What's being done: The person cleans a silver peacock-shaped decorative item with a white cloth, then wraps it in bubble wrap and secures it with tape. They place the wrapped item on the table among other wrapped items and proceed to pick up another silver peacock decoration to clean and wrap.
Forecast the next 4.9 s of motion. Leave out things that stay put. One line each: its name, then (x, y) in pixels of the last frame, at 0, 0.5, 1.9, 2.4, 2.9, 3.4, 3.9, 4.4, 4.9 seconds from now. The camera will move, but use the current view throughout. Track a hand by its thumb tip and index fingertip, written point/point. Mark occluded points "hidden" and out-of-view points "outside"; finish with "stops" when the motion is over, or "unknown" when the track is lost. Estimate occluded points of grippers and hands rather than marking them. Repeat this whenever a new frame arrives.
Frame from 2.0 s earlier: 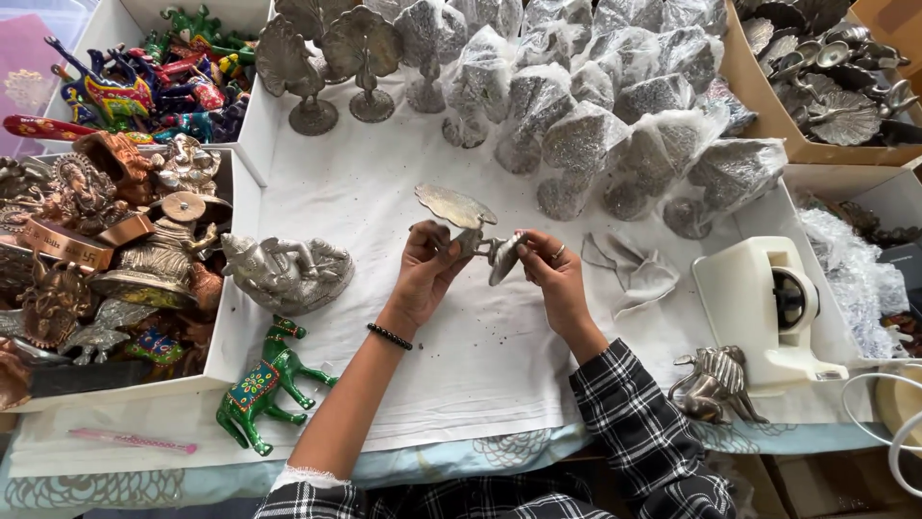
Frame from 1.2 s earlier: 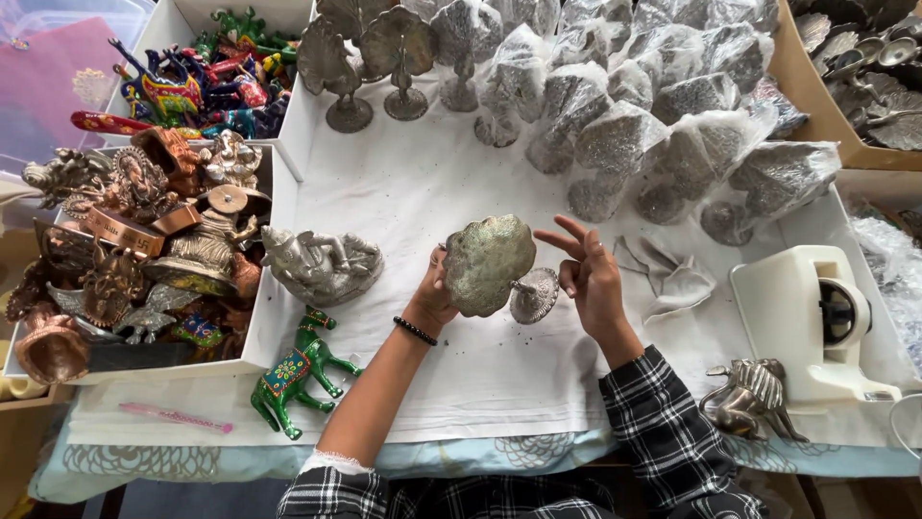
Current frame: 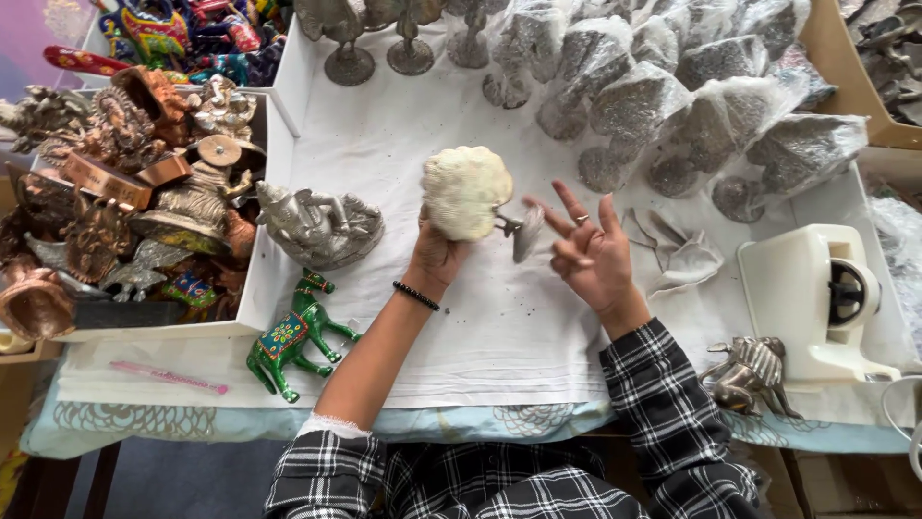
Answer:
silver peacock figurine: (475, 202) (463, 199) (528, 207) (536, 208) (500, 244) (490, 202) (510, 200) (524, 212) (528, 208)
left hand: (442, 202)/(446, 195) (436, 201)/(444, 182) (508, 223)/(522, 215) (521, 259)/(524, 215) (492, 229)/(495, 234) (418, 178)/(492, 174) (496, 229)/(521, 210) (489, 213)/(526, 213) (517, 231)/(511, 192)
right hand: (614, 195)/(566, 178) (615, 195)/(572, 181) (574, 218)/(569, 191) (551, 237)/(550, 213) (538, 247)/(528, 238) (538, 240)/(534, 238) (552, 226)/(556, 219) (543, 233)/(546, 217) (542, 230)/(542, 205)

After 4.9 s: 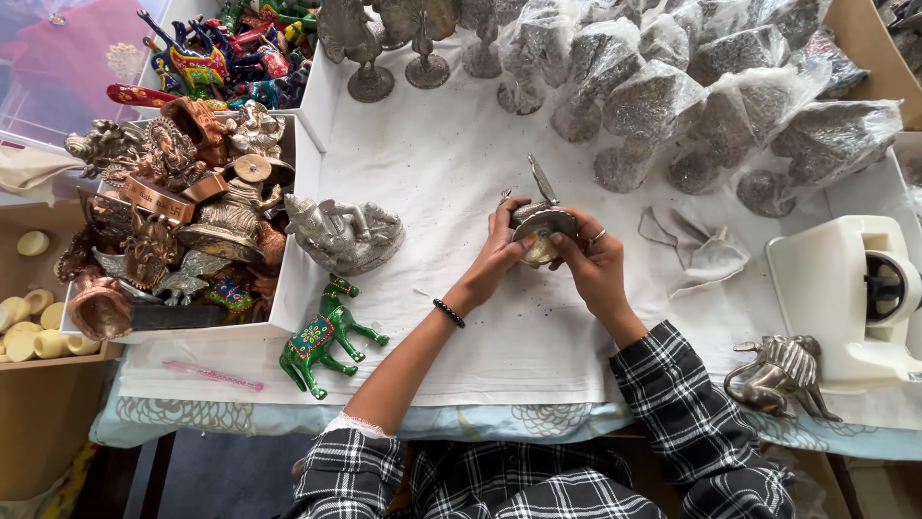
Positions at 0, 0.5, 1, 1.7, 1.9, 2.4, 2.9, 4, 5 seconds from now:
silver peacock figurine: (542, 215) (509, 207) (534, 223) (518, 243) (562, 190) (527, 201) (492, 225) (492, 231) (503, 232)
left hand: (531, 238)/(526, 199) (449, 199)/(512, 195) (450, 190)/(467, 252) (443, 200)/(509, 190) (436, 197)/(494, 182) (473, 200)/(533, 201) (515, 226)/(532, 232) (510, 239)/(527, 233) (522, 240)/(534, 238)
right hand: (556, 235)/(556, 211) (541, 263)/(529, 263) (576, 247)/(577, 243) (581, 260)/(576, 262) (601, 237)/(604, 236) (565, 251)/(554, 254) (547, 260)/(540, 255) (535, 278)/(526, 271) (576, 267)/(568, 216)

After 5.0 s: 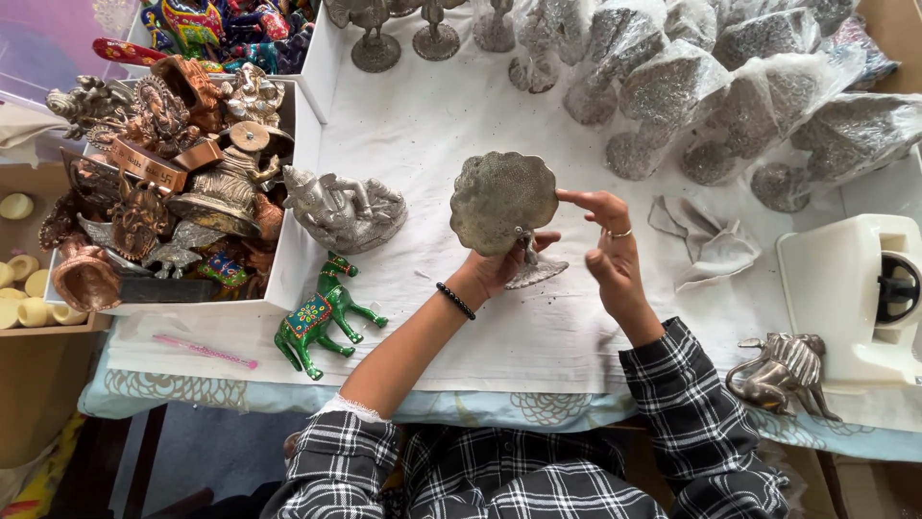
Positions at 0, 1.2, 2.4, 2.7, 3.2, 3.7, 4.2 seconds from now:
silver peacock figurine: (507, 213) (512, 218) (514, 222) (539, 235) (523, 227) (523, 231) (533, 223)
left hand: (527, 222)/(539, 221) (523, 215)/(549, 213) (518, 202)/(544, 199) (525, 222)/(541, 222) (515, 215)/(528, 211) (514, 216)/(526, 212) (514, 204)/(540, 219)
right hand: (587, 253)/(581, 199) (582, 231)/(574, 218) (588, 230)/(572, 219) (576, 225)/(570, 203) (562, 240)/(559, 246) (563, 232)/(552, 236) (578, 222)/(561, 235)

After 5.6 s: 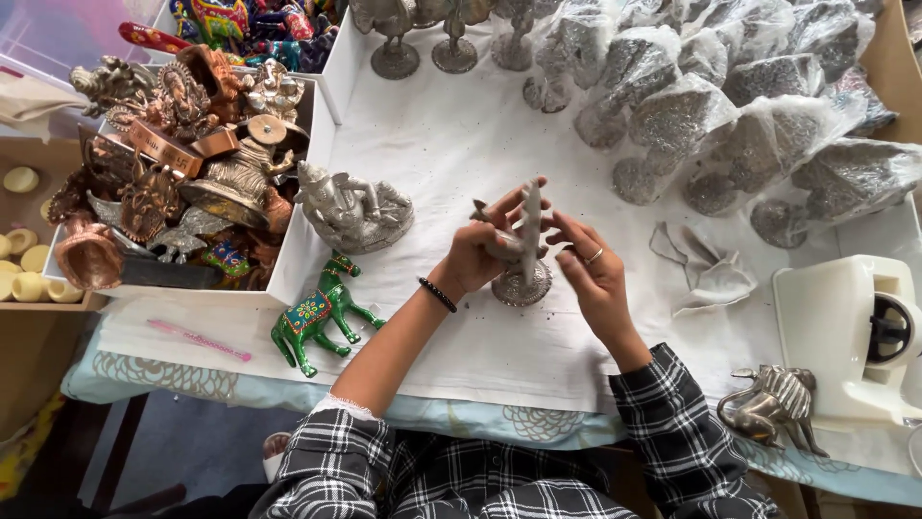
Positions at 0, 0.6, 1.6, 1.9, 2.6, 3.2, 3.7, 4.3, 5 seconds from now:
silver peacock figurine: (523, 245) (527, 246) (534, 247) (535, 244) (503, 210) (534, 227) (525, 218) stops
left hand: (500, 246)/(542, 183) (501, 244)/(545, 184) (505, 252)/(542, 176) (514, 249)/(546, 180) (487, 200)/(519, 198) (518, 212)/(549, 219) (512, 204)/(535, 200) stops
right hand: (567, 261)/(553, 216) (548, 254)/(548, 247) (556, 252)/(555, 237) (557, 266)/(556, 259) (547, 261)/(542, 253) (567, 248)/(586, 231) (574, 247)/(576, 235) (587, 258)/(574, 232) (583, 257)/(571, 238)

